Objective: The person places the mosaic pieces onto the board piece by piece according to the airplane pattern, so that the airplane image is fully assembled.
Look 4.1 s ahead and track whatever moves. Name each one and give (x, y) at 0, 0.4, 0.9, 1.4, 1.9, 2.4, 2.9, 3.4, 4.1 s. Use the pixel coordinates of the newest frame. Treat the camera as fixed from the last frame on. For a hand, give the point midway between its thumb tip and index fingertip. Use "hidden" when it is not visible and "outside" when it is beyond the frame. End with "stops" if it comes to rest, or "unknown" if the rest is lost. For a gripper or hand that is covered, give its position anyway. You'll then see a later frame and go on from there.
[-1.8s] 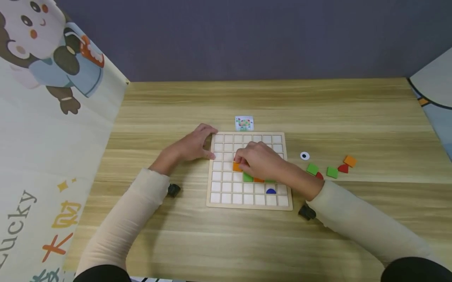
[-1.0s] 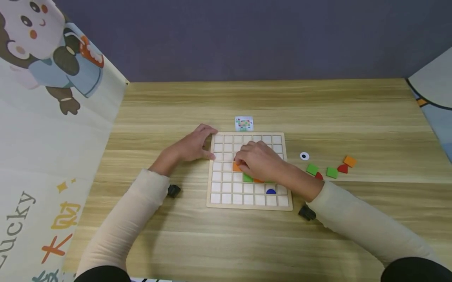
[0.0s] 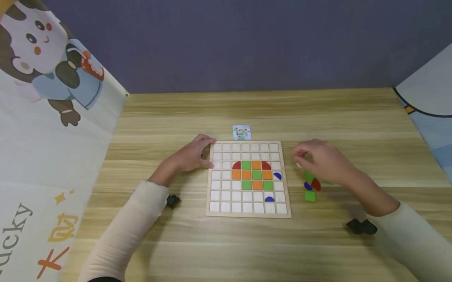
orange square tile: (342, 165) (342, 165) (342, 165) (343, 164) (344, 165) (344, 164) (347, 159) (340, 155) (304, 155)
right hand: (297, 159) (322, 155) (343, 157) (348, 165) (350, 166) (349, 167) (351, 162) (347, 155) (311, 155)

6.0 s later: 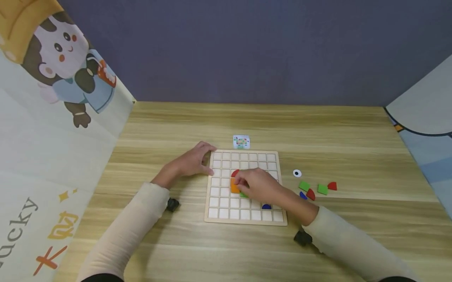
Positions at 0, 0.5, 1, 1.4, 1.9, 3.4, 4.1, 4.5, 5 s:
right hand: (238, 188) (239, 190) (240, 189) (244, 185) (260, 178) (328, 176) (334, 189) stops

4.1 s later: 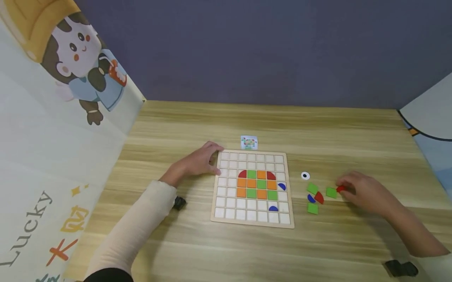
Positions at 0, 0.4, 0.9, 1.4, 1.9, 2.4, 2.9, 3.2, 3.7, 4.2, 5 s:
red quarter-circle tile: (341, 189) (341, 188) (344, 185) (343, 179) (322, 169) (294, 168) (271, 165) (260, 167) (246, 173) (234, 184) (231, 190)
right hand: (343, 191) (343, 192) (343, 189) (341, 184) (317, 175) (292, 173) (269, 169) (258, 171) (248, 173) (234, 184) (233, 189)

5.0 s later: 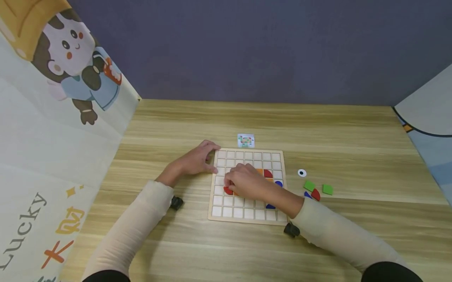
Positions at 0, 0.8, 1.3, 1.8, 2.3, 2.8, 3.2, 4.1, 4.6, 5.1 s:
red quarter-circle tile: (228, 190) (230, 190) (236, 180) stops
blue semicircle tile: (307, 195) (307, 195) (307, 195) (307, 195) (307, 195) (307, 195) (307, 195) (307, 195) (307, 195) (311, 181)
left hand: (221, 159) (221, 159) (226, 155) (231, 153) (227, 158) (225, 158) (221, 156) stops
right hand: (230, 189) (233, 185) (245, 175) (263, 161) (280, 165) (303, 171) (309, 172) (309, 177) (308, 186) (308, 188)

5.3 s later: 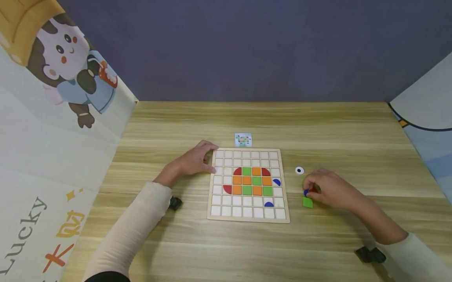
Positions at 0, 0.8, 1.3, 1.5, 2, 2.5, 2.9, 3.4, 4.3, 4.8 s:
blue semicircle tile: (307, 192) (302, 185) (286, 176) (278, 177) (260, 182) (244, 187) (236, 195) (237, 197) stops
right hand: (310, 196) (302, 189) (287, 182) (279, 183) (260, 188) (246, 193) (239, 198) (240, 200) (245, 188) (257, 178)

